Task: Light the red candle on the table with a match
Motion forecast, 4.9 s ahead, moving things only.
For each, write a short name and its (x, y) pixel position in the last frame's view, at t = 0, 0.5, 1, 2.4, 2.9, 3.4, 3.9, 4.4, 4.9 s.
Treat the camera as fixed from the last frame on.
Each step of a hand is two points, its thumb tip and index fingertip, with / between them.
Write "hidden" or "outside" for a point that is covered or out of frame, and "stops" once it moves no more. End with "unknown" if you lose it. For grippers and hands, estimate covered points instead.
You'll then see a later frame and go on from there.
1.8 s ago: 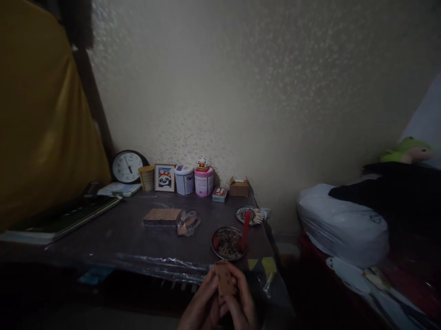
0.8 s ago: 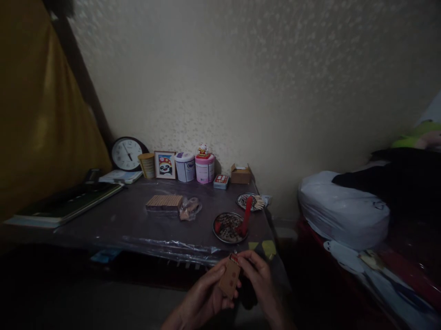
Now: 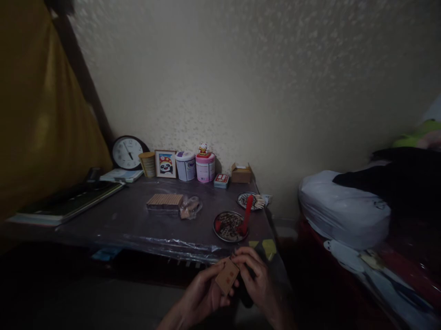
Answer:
small brown matchbox: (227, 276) (225, 274) (224, 279) (222, 285) (221, 286) (222, 286) (222, 286) (220, 278) (221, 270)
left hand: (224, 263)/(235, 264) (222, 263)/(234, 257) (223, 266)/(232, 258) (225, 271)/(234, 267) (226, 274)/(235, 270) (227, 273)/(235, 271) (228, 273)/(236, 271) (222, 269)/(229, 260) (221, 266)/(225, 249)
right hand: (241, 261)/(233, 265) (246, 267)/(232, 265) (236, 266)/(230, 269) (234, 275)/(228, 279) (234, 275)/(232, 283) (234, 276)/(231, 282) (234, 273)/(231, 282) (242, 265)/(236, 269) (240, 263)/(236, 267)

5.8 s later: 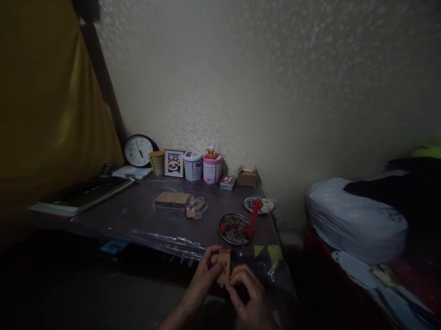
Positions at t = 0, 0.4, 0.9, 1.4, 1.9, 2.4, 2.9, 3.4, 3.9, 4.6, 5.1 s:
small brown matchbox: (224, 268) (224, 270) (231, 267) (233, 266) (232, 266) (232, 266) (231, 266) (232, 266) (233, 265) (235, 263) (235, 261)
wooden matchstick: hidden hidden hidden hidden hidden hidden hidden hidden (249, 261) (259, 254) (248, 258)
left hand: (226, 260)/(221, 251) (227, 260)/(223, 259) (230, 260)/(231, 258) (235, 271)/(234, 256) (235, 272)/(234, 257) (235, 274)/(233, 261) (235, 273)/(232, 261) (235, 271)/(231, 260) (233, 269)/(231, 259) (231, 268)/(234, 257) (232, 265)/(233, 255)
right hand: (233, 285)/(232, 289) (234, 281)/(235, 285) (240, 272)/(242, 277) (241, 268)/(245, 273) (241, 268)/(245, 273) (241, 268)/(244, 273) (241, 267)/(244, 273) (240, 268)/(244, 273) (248, 261)/(253, 267) (257, 255)/(259, 250) (255, 259)/(249, 258)

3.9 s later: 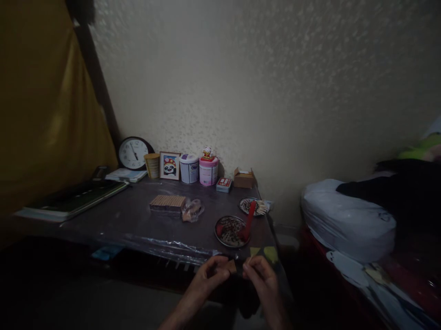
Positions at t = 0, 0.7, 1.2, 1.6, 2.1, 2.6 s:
small brown matchbox: (229, 268) (230, 266) (231, 263) (232, 263) (233, 258) (232, 255)
wooden matchstick: (245, 263) (254, 256) (243, 261) (242, 261) (241, 257) (242, 253)
left hand: (229, 272)/(227, 261) (227, 271)/(229, 260) (228, 267)/(229, 258) (229, 268)/(230, 259) (228, 264)/(229, 254) (230, 259)/(232, 253)
right hand: (244, 263)/(249, 269) (253, 257)/(255, 252) (251, 261)/(245, 260) (249, 265)/(243, 263) (246, 262)/(242, 259) (250, 262)/(245, 259)

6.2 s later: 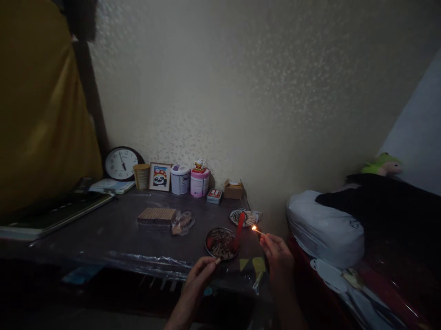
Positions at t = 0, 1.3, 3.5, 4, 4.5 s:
wooden matchstick: (259, 232) (250, 213) (304, 255) (275, 240) (274, 236)
right hand: (267, 237)/(267, 237) (255, 216)/(257, 217) (291, 240)/(290, 256) (282, 245)/(285, 249) (278, 238)/(278, 239)

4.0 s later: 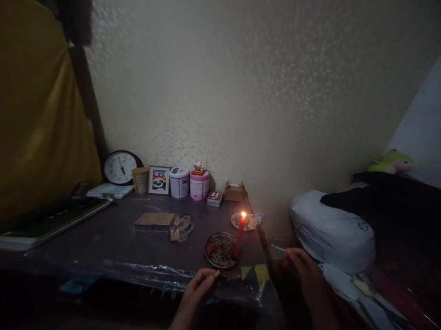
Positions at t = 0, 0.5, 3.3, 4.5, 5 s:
small brown matchbox: (216, 274) (215, 273) (221, 296) (221, 304) (222, 299)
left hand: (213, 276)/(217, 278) (212, 273)/(216, 275) (223, 305)/(222, 295) (224, 313)/(224, 296) (212, 290)/(216, 281)
right hand: (286, 253)/(290, 257) (282, 245)/(282, 245) unknown

